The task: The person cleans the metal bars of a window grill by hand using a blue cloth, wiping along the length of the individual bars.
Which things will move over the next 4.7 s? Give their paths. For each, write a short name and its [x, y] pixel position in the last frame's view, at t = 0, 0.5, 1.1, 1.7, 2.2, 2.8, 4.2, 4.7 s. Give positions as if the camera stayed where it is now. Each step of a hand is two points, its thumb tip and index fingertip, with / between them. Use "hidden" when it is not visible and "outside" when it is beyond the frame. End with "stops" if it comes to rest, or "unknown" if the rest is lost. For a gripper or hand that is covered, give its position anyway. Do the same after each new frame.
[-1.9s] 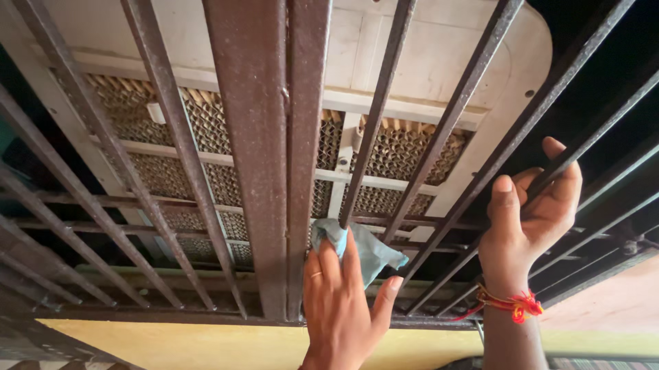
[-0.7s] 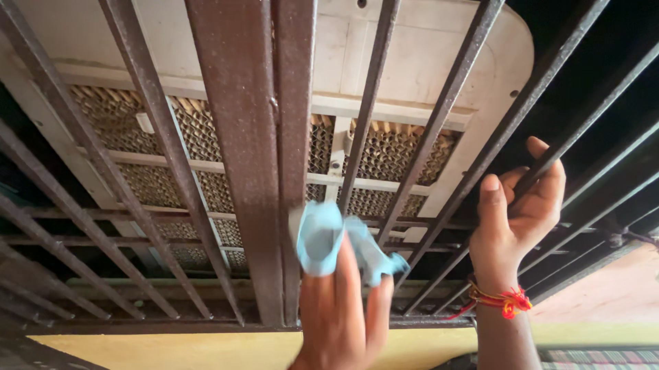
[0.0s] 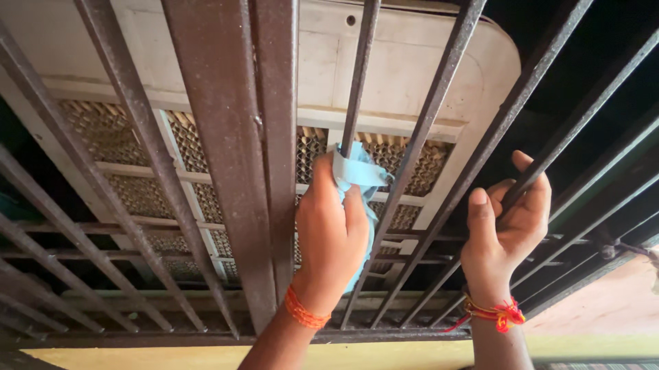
light blue cloth: [359, 190] [366, 166] [370, 141] [350, 211] [339, 250] [338, 246] [330, 255] [324, 287]
left hand: [352, 186]/[350, 163] [354, 166]/[354, 138] [371, 119]/[364, 107] [346, 200]/[344, 194] [334, 243]/[333, 230] [334, 247]/[330, 232] [330, 263]/[326, 246] [322, 289]/[321, 282]

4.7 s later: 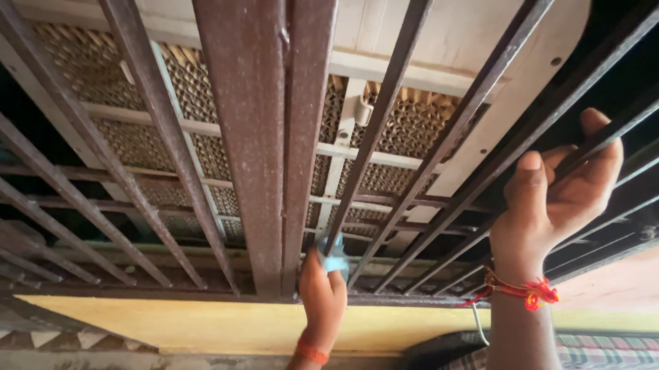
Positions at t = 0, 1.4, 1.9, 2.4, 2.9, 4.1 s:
light blue cloth: [333, 257] [316, 303] [320, 325] [316, 325] [306, 329] [306, 299]
left hand: [331, 259]/[330, 252] [312, 320]/[306, 292] [309, 321]/[301, 292] [307, 331]/[301, 294] [292, 341]/[297, 305] [298, 319]/[294, 303]
right hand: [527, 147]/[586, 124] [536, 151]/[536, 171] [527, 154]/[532, 172] [532, 153]/[542, 172] [495, 175]/[571, 137] [296, 328]/[305, 286]

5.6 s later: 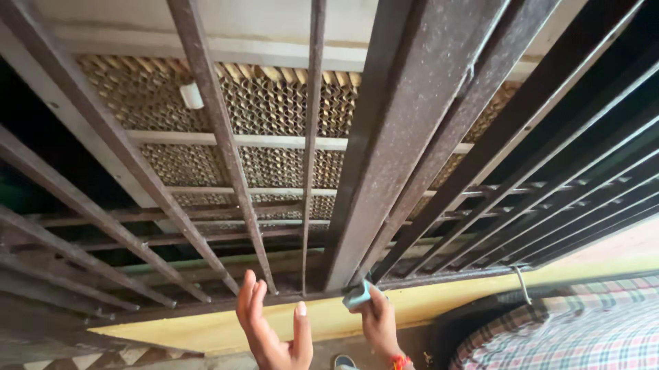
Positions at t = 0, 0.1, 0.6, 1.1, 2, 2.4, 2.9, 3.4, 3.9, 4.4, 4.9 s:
light blue cloth: [357, 297] [357, 301] [363, 293] [369, 282] [369, 289] [393, 270] [442, 218] [414, 243] [408, 236] [449, 198] [439, 203]
left hand: [297, 302]/[263, 281] [295, 294]/[249, 267] [277, 258]/[284, 268] [282, 258]/[285, 272] [283, 266]/[289, 272] [285, 268]/[290, 277] [288, 267]/[292, 277] [284, 267]/[288, 274] [281, 267]/[285, 269] [281, 268]/[282, 267] [282, 267]/[279, 264]
right hand: [361, 301]/[358, 283] [360, 308]/[360, 286] [368, 295]/[369, 280] [371, 284]/[369, 270] [374, 264]/[375, 248] [394, 250]/[395, 224] [437, 239]/[461, 217] [386, 285]/[401, 268] [403, 249]/[425, 226] [442, 212]/[470, 156] [432, 208]/[466, 160]

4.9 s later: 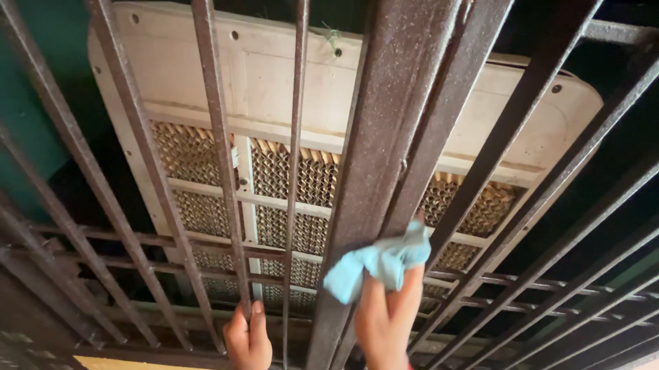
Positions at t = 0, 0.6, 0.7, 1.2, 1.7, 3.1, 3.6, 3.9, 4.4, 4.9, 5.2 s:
light blue cloth: [379, 261] [364, 287] [373, 265] [374, 271] [414, 200] [310, 247] [322, 248] [326, 289] [314, 303] [311, 292] [320, 302]
left hand: [258, 305]/[257, 302] [257, 304]/[260, 307] [257, 304]/[260, 305] [261, 305]/[262, 306] [264, 304]/[266, 312] [256, 293]/[255, 307] [255, 295]/[254, 308] [256, 295]/[252, 311] [253, 295]/[250, 311] stops
right hand: [374, 265]/[405, 229] [361, 290]/[376, 263] [368, 268]/[392, 232] [372, 272]/[393, 241] [403, 201]/[400, 189] [309, 267]/[328, 233] [314, 262]/[350, 231] [309, 298]/[343, 272] [307, 314]/[330, 287] [300, 304]/[327, 282] [309, 313]/[339, 288]

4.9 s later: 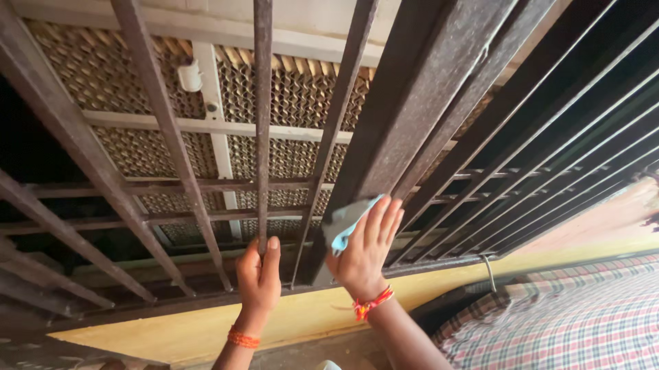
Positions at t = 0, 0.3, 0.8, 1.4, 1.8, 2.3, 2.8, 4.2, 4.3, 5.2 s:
light blue cloth: [350, 223] [357, 232] [345, 246] [344, 252] [345, 238] [345, 237] [334, 266] [333, 295] [336, 289] [325, 293]
right hand: [336, 239]/[372, 208] [344, 246]/[378, 213] [339, 260]/[367, 227] [335, 267]/[358, 234] [339, 251]/[361, 220] [336, 251]/[364, 223] [327, 277]/[350, 249] [340, 290]/[342, 279] [341, 289]/[348, 276] [333, 290]/[332, 287]

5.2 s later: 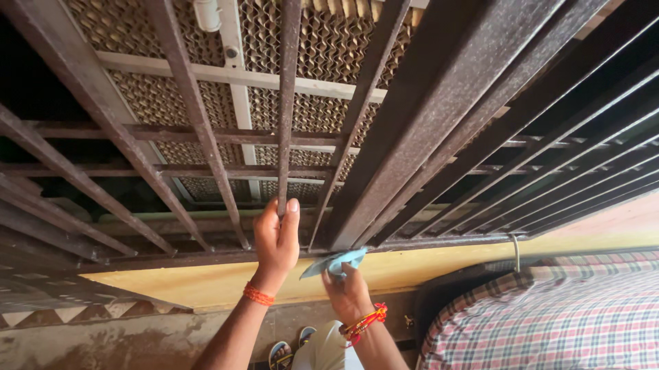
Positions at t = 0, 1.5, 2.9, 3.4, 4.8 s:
light blue cloth: [335, 264] [371, 257] [374, 258] [363, 260] [325, 261]
right hand: [343, 262]/[343, 260] [374, 253]/[381, 250] [377, 254]/[383, 251] [368, 258]/[372, 253] [328, 261]/[327, 254]

